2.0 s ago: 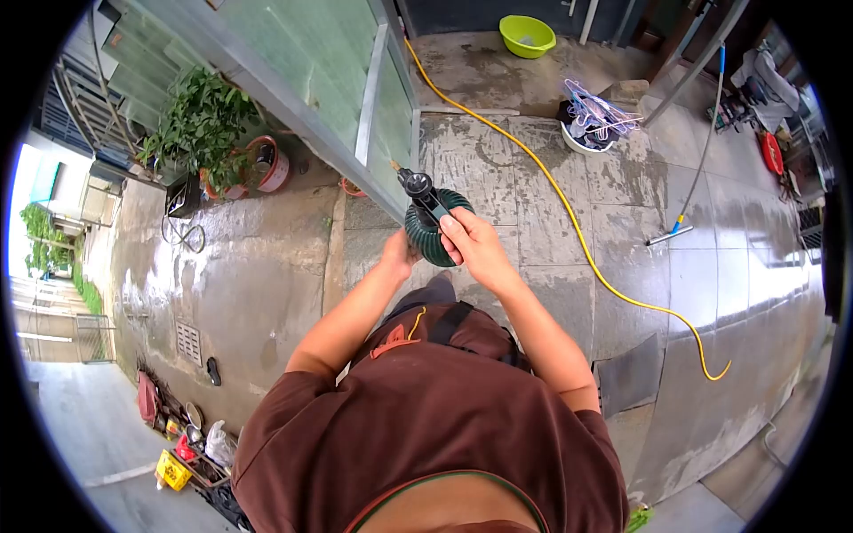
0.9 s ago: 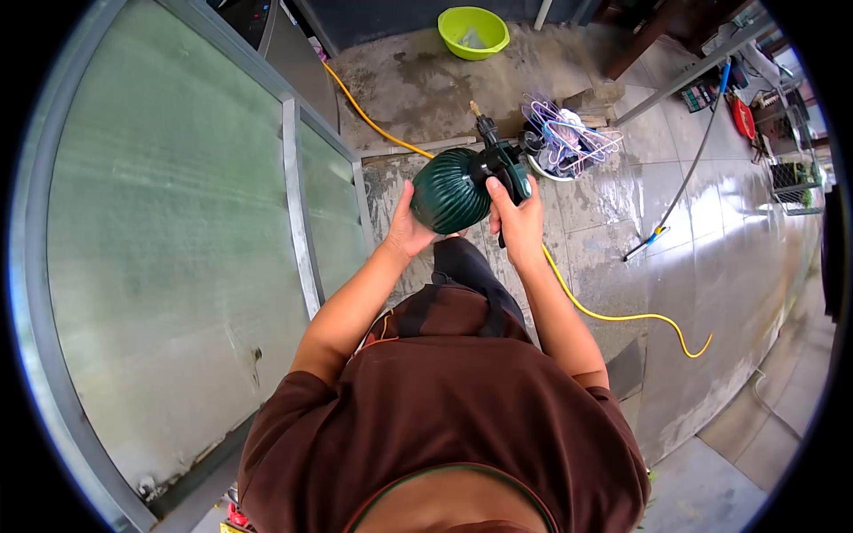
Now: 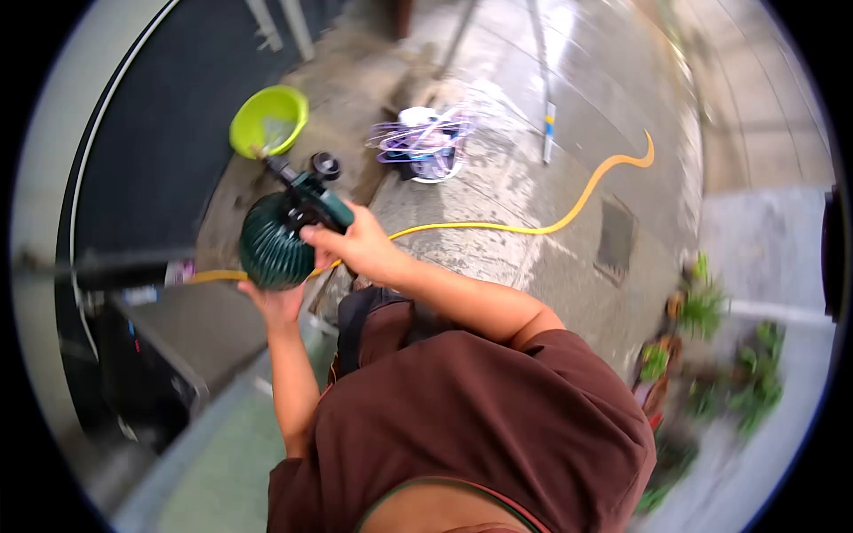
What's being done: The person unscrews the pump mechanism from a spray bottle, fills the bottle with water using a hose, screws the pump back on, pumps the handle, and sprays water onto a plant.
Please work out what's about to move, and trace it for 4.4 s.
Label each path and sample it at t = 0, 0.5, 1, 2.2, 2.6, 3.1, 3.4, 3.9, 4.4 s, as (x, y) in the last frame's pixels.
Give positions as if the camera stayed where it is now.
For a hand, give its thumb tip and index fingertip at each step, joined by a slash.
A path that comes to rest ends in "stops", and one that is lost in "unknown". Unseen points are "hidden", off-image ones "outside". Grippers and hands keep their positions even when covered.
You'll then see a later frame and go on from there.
green ribbed spray bottle: (276, 243) (341, 164) (331, 186) (153, 208) (168, 195) (185, 193) (198, 191) (221, 179) (467, 196)
black pump head with brass nozzle: (313, 195) (404, 123) (356, 115) (161, 161) (181, 165) (199, 169) (211, 168) (254, 143) (525, 181)
left hand: (237, 285)/(264, 229) (284, 178)/(320, 157) (282, 188)/(336, 178) (91, 293)/(95, 298) (87, 319)/(90, 321) (78, 299)/(84, 297) (75, 292)/(81, 291) (197, 196)/(224, 186) (424, 165)/(462, 197)
right hand: (306, 234)/(307, 215) (382, 154)/(388, 141) (357, 144)/(358, 138) (160, 184)/(168, 180) (173, 182)/(184, 171) (189, 185)/(202, 174) (200, 185)/(215, 172) (243, 162)/(252, 165) (511, 196)/(510, 186)

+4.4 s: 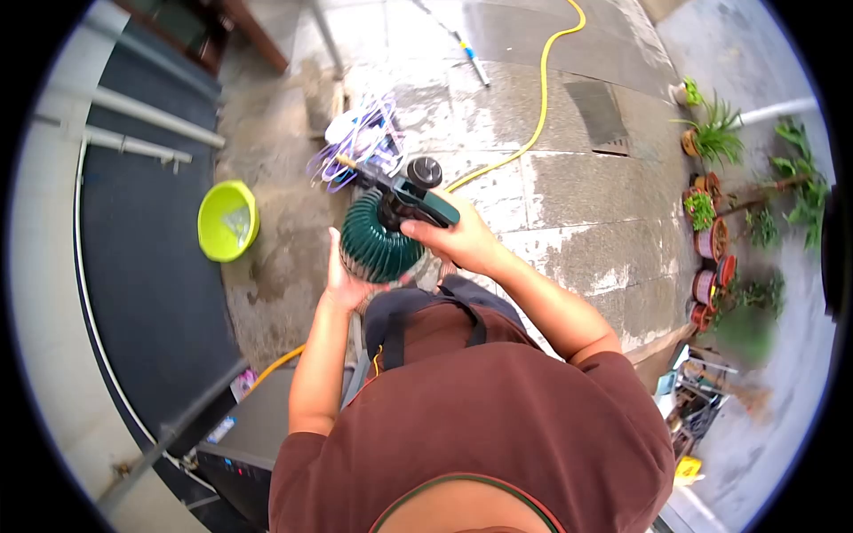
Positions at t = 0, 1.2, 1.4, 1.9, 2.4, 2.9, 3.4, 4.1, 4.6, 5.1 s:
green ribbed spray bottle: (378, 239) (685, 73) (696, 69) (693, 41) (675, 13) outside outside outside outside outside
black pump head with brass nozzle: (413, 199) (702, 90) (712, 86) (707, 52) (695, 15) outside outside outside outside outside
left hand: (332, 226)/(388, 225) (626, 56)/(640, 81) (640, 46)/(653, 68) (659, 26)/(659, 36) (658, 4)/(658, 9) outside outside outside outside outside
right hand: (404, 231)/(403, 213) (697, 86)/(693, 88) (708, 82)/(703, 82) (703, 49)/(701, 52) (692, 13)/(690, 16) outside outside outside outside outside

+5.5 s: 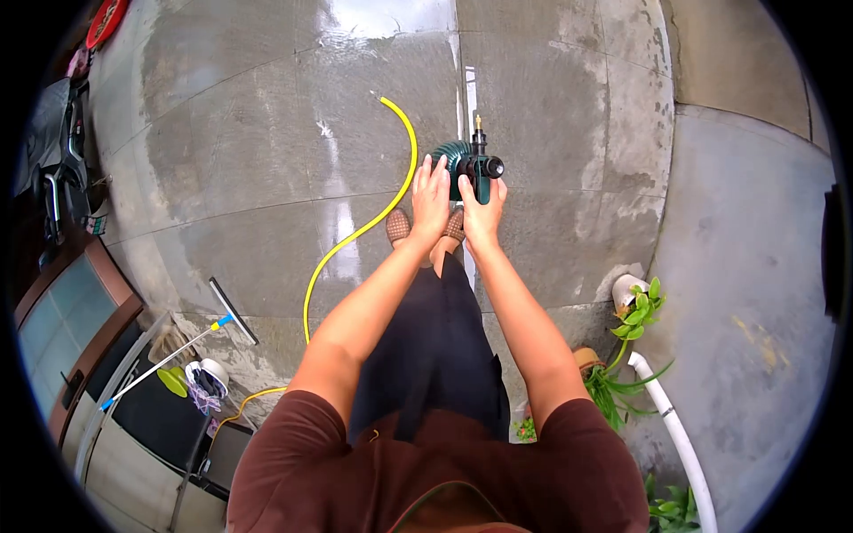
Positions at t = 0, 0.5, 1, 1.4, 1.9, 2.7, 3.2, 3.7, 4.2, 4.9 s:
green ribbed spray bottle: (452, 165) (452, 146) (449, 150) (446, 152) (446, 151) (453, 149) stops
black pump head with brass nozzle: (480, 167) (468, 143) (460, 150) (459, 151) (458, 152) (472, 160) (501, 173) (499, 170) (507, 181) (514, 212)
yellow hose: (355, 236) (355, 236) (355, 236) (355, 236) (355, 236) (408, 176) (408, 176) (408, 171) (386, 201) (405, 224)
left hand: (444, 174)/(439, 158) (438, 147)/(435, 144) (421, 134)/(420, 135) (409, 132)/(411, 129) (409, 133)/(408, 133) (417, 164)/(404, 157) (417, 168)/(410, 164) (415, 170)/(416, 167) (392, 195)/(388, 186) (402, 226)/(401, 218)
right hand: (461, 180)/(483, 168) (456, 153)/(474, 139) (451, 160)/(464, 143) (449, 160)/(463, 143) (449, 163)/(463, 144) (460, 167)/(479, 149) (489, 182)/(499, 177) (489, 176)/(496, 171) (494, 189)/(501, 183) (498, 220)/(509, 216)

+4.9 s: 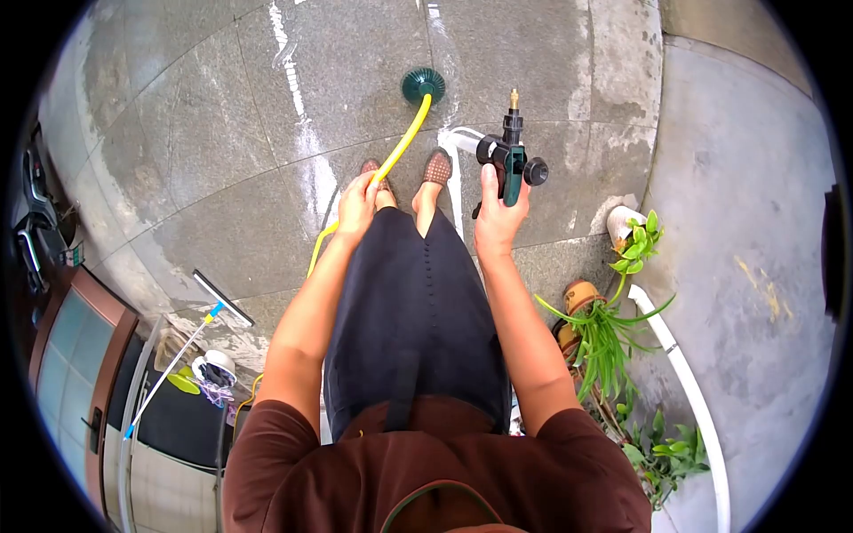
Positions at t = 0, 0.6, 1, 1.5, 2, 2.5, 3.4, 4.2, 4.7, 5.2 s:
yellow hose: (380, 175) (387, 170) (385, 170) (382, 172) (382, 175) (382, 178) (381, 188) (380, 193) stops
left hand: (375, 182)/(373, 173) (380, 176)/(378, 166) (380, 175)/(378, 166) (378, 177)/(375, 168) (377, 178)/(376, 169) (376, 181)/(375, 171) (376, 191)/(375, 183) (373, 199)/(371, 189) stops

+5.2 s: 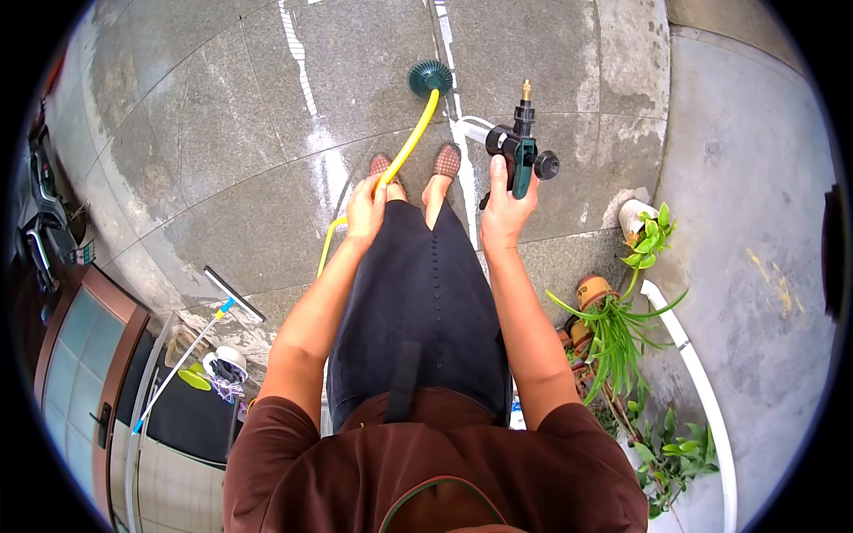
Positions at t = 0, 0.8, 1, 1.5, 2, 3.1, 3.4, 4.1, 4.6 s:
black pump head with brass nozzle: (520, 148) (517, 147) (517, 148) (516, 145) (515, 146) (510, 146) (510, 146) (507, 139) (500, 136)
right hand: (500, 158)/(509, 153) (497, 157)/(506, 148) (497, 156)/(505, 149) (496, 155)/(504, 148) (495, 156)/(503, 151) (492, 157)/(499, 151) (491, 157)/(498, 151) (487, 150)/(493, 143) (483, 148)/(492, 143)

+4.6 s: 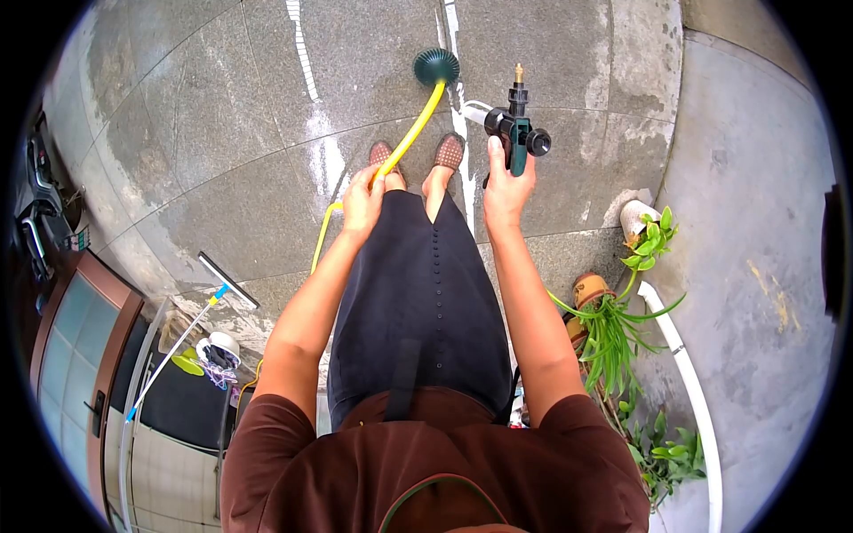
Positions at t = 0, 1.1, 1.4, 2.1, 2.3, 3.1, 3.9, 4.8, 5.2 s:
black pump head with brass nozzle: (514, 128) (500, 94) (497, 87) (486, 76) (481, 73) (481, 67) (476, 65) (464, 66) (459, 69)
yellow hose: (384, 171) (380, 184) (376, 187) (379, 164) (380, 164) (372, 171) (367, 177) (364, 179) (362, 180)
left hand: (379, 176)/(377, 166) (376, 194)/(374, 184) (372, 196)/(371, 186) (377, 169)/(375, 159) (377, 169)/(375, 159) (372, 176)/(370, 166) (366, 183)/(366, 173) (362, 186)/(361, 176) (360, 186)/(360, 177)
right hand: (496, 139)/(505, 135) (479, 104)/(492, 96) (477, 97)/(491, 89) (468, 87)/(480, 80) (464, 86)/(478, 76) (462, 78)/(476, 70) (460, 76)/(472, 68) (449, 77)/(462, 70) (445, 81)/(461, 70)

